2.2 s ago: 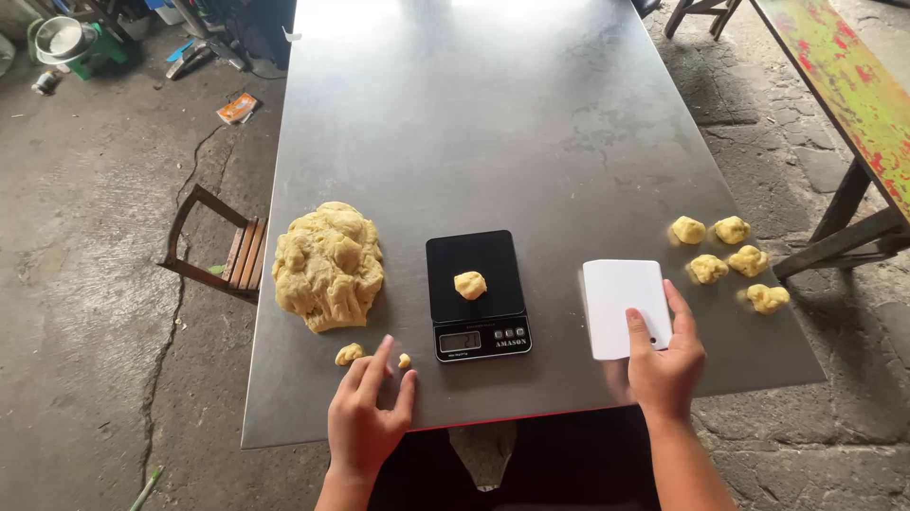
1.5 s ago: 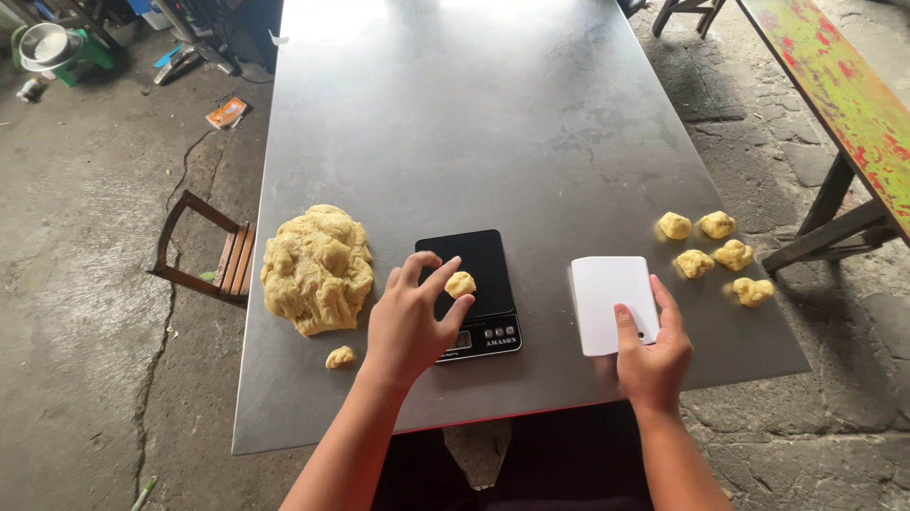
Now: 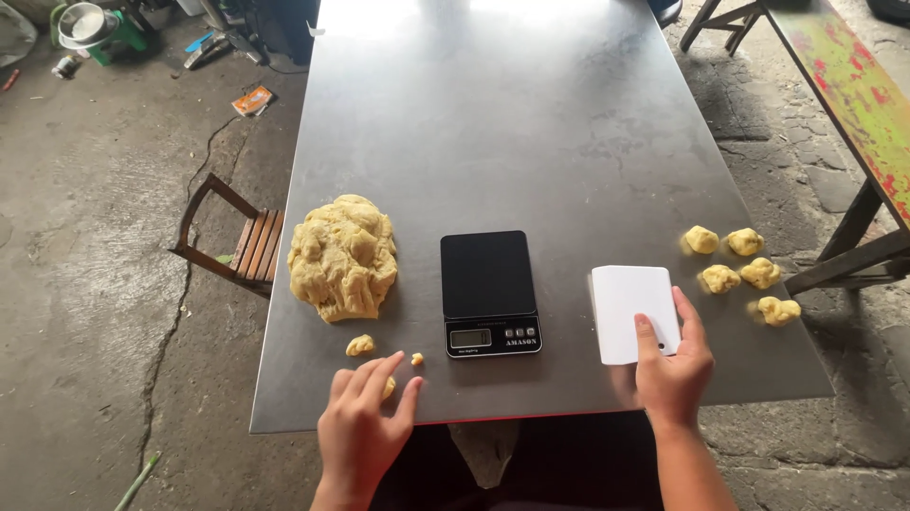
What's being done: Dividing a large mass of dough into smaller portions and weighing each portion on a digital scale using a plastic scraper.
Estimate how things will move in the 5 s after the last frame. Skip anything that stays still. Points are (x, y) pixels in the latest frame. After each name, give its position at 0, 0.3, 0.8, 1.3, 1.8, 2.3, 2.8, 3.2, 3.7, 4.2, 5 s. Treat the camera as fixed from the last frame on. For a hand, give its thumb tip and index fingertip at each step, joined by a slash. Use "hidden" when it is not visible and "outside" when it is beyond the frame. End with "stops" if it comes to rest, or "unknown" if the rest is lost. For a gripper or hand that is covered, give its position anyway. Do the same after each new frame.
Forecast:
white plastic dough scraper: (634, 314) (635, 315) (636, 315) (635, 315) (637, 319) (446, 374) (433, 371) (442, 372) (472, 347) (664, 309) (654, 319)
yellow dough ball: (384, 386) hidden hidden hidden (388, 383) (385, 383) (387, 382) (379, 388) (379, 389) (382, 389) (489, 294)
tiny yellow dough bit: (417, 359) (422, 356) (411, 367) (425, 377) (426, 378) (423, 378) (420, 375) (418, 373) stops
left hand: (415, 378)/(400, 356) (413, 362)/(417, 361) (417, 373)/(407, 366) (427, 377)/(418, 368) (418, 384)/(412, 385) (420, 383)/(414, 383) (417, 382)/(414, 387) (363, 384)/(364, 380) (380, 403)/(368, 387) (374, 402)/(372, 392) (483, 301)/(487, 261)
right hand: (641, 317)/(677, 291) (642, 319)/(678, 292) (644, 319)/(679, 292) (643, 319)/(680, 292) (648, 330)/(694, 309) (455, 390)/(464, 349) (444, 390)/(447, 355) (450, 380)/(457, 341) (487, 354)/(509, 313) (674, 314)/(715, 291) (663, 324)/(703, 303)

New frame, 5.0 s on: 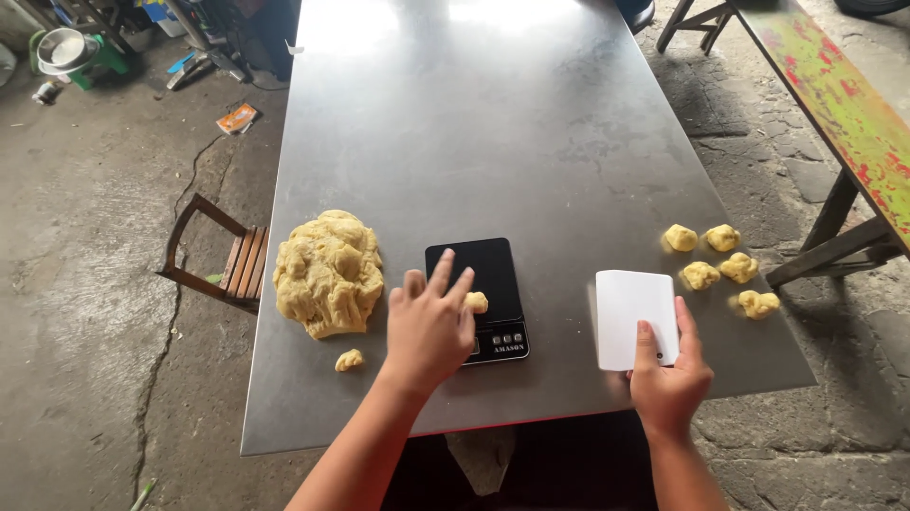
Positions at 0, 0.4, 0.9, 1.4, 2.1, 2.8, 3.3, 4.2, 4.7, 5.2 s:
yellow dough ball: (473, 302) (469, 303) (469, 303) (469, 303) (469, 303) (471, 304) (427, 284) (393, 383) (389, 380) (401, 383)
left hand: (468, 310)/(469, 270) (395, 359)/(398, 356) (404, 387)/(404, 384) (350, 382)/(345, 356) (345, 377)/(349, 350) (465, 327)/(464, 308) (423, 292)/(420, 283) (391, 392)/(393, 384) (402, 391)/(402, 378) (416, 404)/(385, 365)

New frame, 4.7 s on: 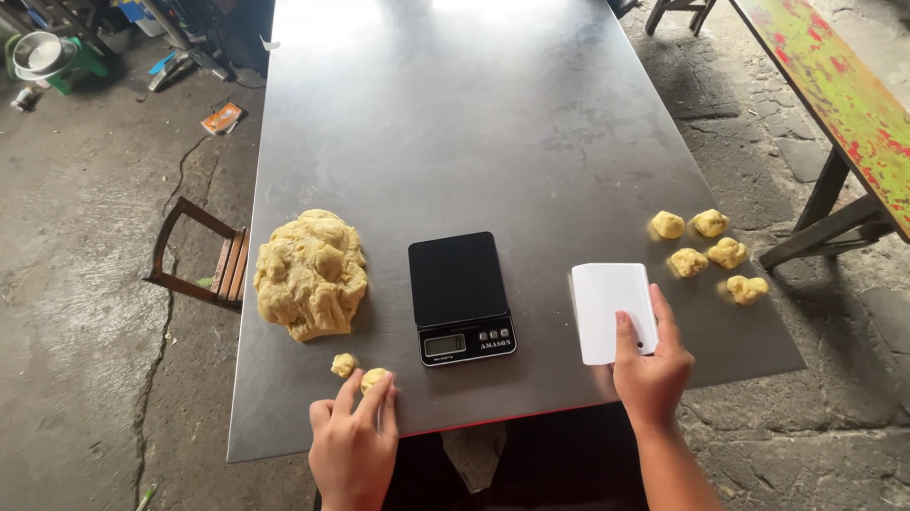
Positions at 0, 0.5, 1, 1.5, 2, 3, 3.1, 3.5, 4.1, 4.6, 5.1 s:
white plastic dough scraper: (614, 312) (612, 312) (611, 314) (611, 314) (611, 314) (607, 313) (608, 314) (607, 313) (582, 328) (558, 337) (558, 337)
yellow dough ball: (375, 380) (386, 384) (394, 377) (391, 376) (424, 265) (458, 290) (458, 290) (458, 290) (458, 290) (460, 287) (530, 360)
left hand: (389, 391)/(388, 378) (402, 404)/(368, 367) (384, 386)/(390, 367) (395, 383)/(381, 371) (425, 267)/(414, 259) (348, 378)/(331, 370) (355, 380)/(329, 364) (347, 378)/(335, 366) (442, 317)/(431, 298) (463, 287)/(458, 287) (517, 358)/(524, 357)
right hand: (625, 316)/(656, 290) (622, 316)/(653, 290) (621, 316)/(653, 292) (622, 317)/(653, 291) (621, 316)/(652, 291) (621, 315)/(650, 291) (620, 316)/(650, 292) (619, 316)/(649, 290) (610, 318)/(620, 306) (609, 320)/(616, 328) (519, 368)/(527, 332)

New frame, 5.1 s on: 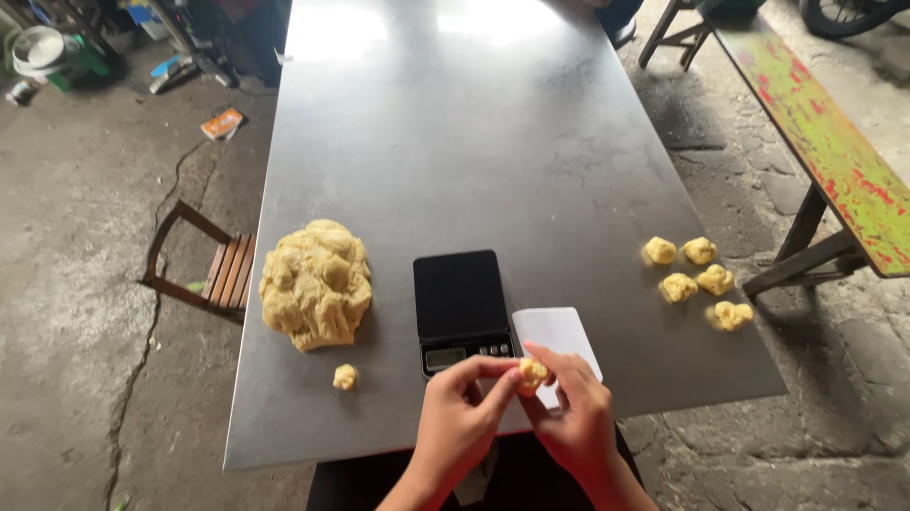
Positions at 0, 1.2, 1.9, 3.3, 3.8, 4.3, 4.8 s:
white plastic dough scraper: (557, 348) (557, 348) (557, 348) (563, 357) (558, 358) (516, 299) (315, 329)
yellow dough ball: (530, 375) (696, 313) stops
left hand: (519, 372)/(526, 372) (329, 377)/(327, 376) (366, 383)/(333, 358) (374, 352)/(334, 324) (413, 377)/(357, 332) (411, 409)/(352, 352) (410, 403)/(347, 354)
right hand: (520, 382)/(528, 347) (677, 325)/(708, 301) (681, 324)/(729, 309) (567, 377)/(607, 331) (543, 380)/(603, 328) (546, 306)/(541, 282) (349, 324)/(306, 318)

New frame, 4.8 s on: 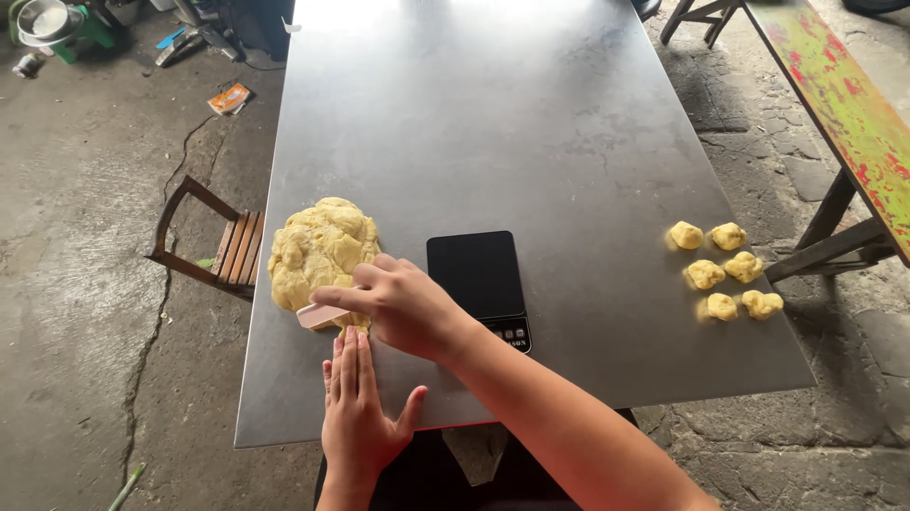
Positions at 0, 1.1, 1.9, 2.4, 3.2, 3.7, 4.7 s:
white plastic dough scraper: (327, 311) (352, 323) (567, 298) (616, 314) (615, 315) stops
yellow dough ball: hidden (357, 359) (357, 359) (381, 352) (374, 357) (363, 360) (376, 364)
left hand: (424, 388)/(360, 337) (383, 385)/(326, 366) (375, 388)/(323, 344) (383, 368)/(380, 343) (364, 372)/(365, 349) (407, 409)/(353, 350) (436, 465)/(402, 369)
right hand: (362, 306)/(318, 299) (381, 331)/(365, 309) (593, 306)/(597, 281) (632, 330)/(652, 313) (629, 333)/(651, 317) (628, 334)/(652, 317) (623, 335)/(645, 319)

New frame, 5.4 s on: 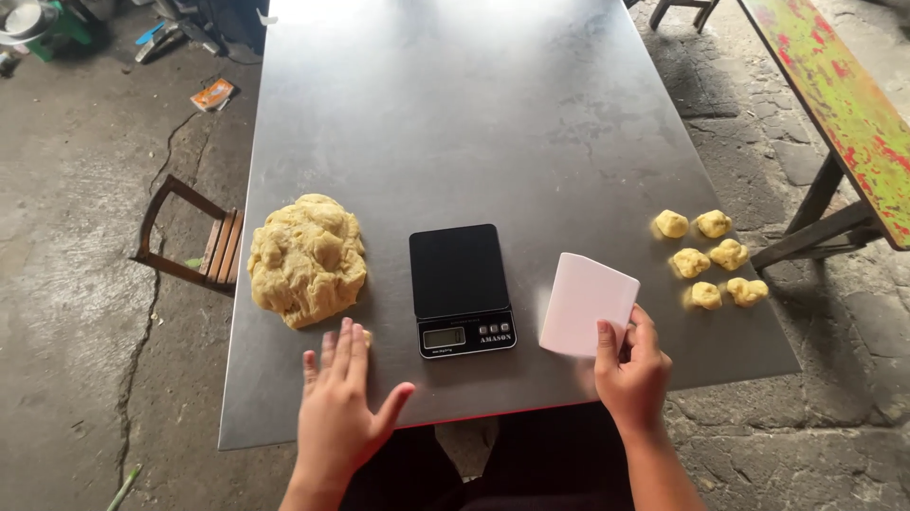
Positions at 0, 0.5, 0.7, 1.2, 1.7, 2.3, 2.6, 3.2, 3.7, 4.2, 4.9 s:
white plastic dough scraper: (589, 307) (588, 306) (588, 305) (586, 305) (585, 305) (584, 305) (585, 303) (615, 298) (408, 300) (265, 313) (285, 314)
yellow dough ball: (363, 339) (368, 369) (379, 361) (453, 280) stops
left hand: (412, 388)/(358, 328) (383, 377)/(354, 337) (370, 374)/(380, 363) (445, 302)/(430, 249) (319, 367)/(293, 353) (308, 324)/(288, 307) (302, 328)/(276, 315) (294, 333)/(285, 327) (287, 343)/(280, 337) (286, 340)/(284, 341) (288, 336)/(280, 330)
right hand: (604, 326)/(627, 308) (603, 326)/(627, 307) (603, 324)/(626, 307) (602, 326)/(626, 309) (597, 325)/(624, 312) (598, 325)/(622, 313) (598, 325)/(624, 313) (627, 323)/(646, 313) (447, 307)/(446, 284) (294, 320)/(286, 303) (330, 325)/(292, 300)

